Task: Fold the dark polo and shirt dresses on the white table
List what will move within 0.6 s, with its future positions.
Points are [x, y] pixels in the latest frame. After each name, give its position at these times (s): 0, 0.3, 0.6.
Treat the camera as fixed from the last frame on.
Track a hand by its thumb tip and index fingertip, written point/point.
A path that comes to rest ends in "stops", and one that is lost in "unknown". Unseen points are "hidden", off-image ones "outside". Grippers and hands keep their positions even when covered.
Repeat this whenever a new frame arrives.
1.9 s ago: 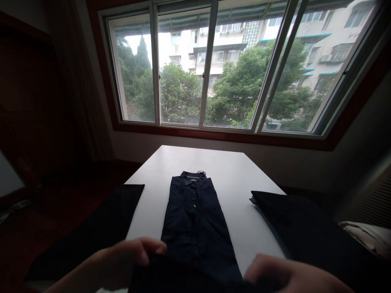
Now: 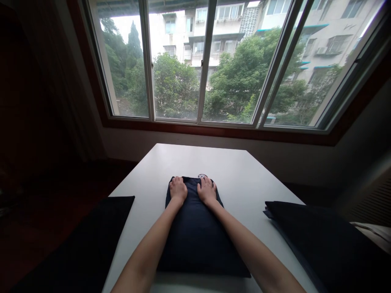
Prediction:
left hand: [183, 182]/[184, 179] [182, 183]/[177, 179] [179, 183]/[173, 179]

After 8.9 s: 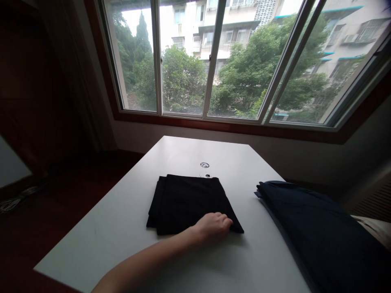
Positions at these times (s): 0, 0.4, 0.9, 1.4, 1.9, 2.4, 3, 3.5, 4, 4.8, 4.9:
black polo dress with striped sleeve: [191, 202] [208, 223] [207, 220] [207, 213] [204, 223] [236, 230] [232, 206] [205, 197] [205, 205] [206, 202] [204, 198]
left hand: [228, 230]/[229, 227] [213, 282]/[223, 275] [166, 196]/[164, 194] [199, 230]/[207, 228] [185, 204]/[188, 200] [175, 203]/[188, 190] [164, 201]/[165, 200] [164, 245]/[164, 238] [191, 164]/[185, 156] [188, 168]/[192, 170] [189, 150]/[194, 148]

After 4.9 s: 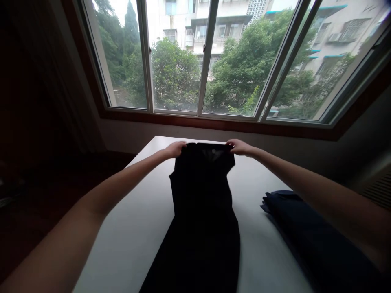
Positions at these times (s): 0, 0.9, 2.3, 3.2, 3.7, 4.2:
black polo dress with striped sleeve: [202, 220] [195, 223] [192, 220] [193, 216] [196, 205] [196, 205]
left hand: [182, 158]/[188, 154] [169, 170]/[169, 165] [164, 176]/[164, 175] [165, 175]/[163, 173] stops

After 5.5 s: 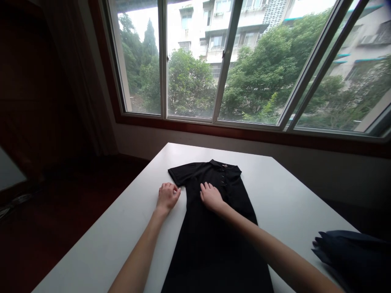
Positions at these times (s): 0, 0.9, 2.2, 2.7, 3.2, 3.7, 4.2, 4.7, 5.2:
black polo dress with striped sleeve: [215, 228] [226, 276] [231, 287] [226, 289] outside [220, 279] [218, 241] [226, 246] [228, 250]
left hand: [180, 189]/[178, 193] [191, 292]/[182, 275] outside [114, 292]/outside outside [198, 209]/[199, 202] [202, 204]/[200, 195] stops
right hand: [202, 192]/[201, 185] outside outside outside outside [237, 212]/[233, 204] [230, 188]/[229, 186] [267, 193]/[269, 194] [245, 196]/[238, 185]

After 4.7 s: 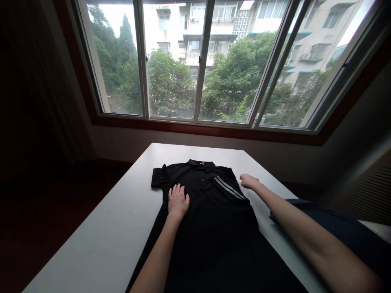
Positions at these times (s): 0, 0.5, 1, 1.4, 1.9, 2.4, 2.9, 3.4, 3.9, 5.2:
black polo dress with striped sleeve: [208, 228] [210, 230] [210, 231] [208, 230] [204, 225] [204, 217] [203, 213] [202, 212] [198, 212] [203, 225]
right hand: [238, 179]/[240, 180] [222, 184]/[216, 176] [250, 178]/[249, 175] [203, 174]/[205, 167] [197, 175]/[201, 169] [199, 174]/[203, 168] unknown

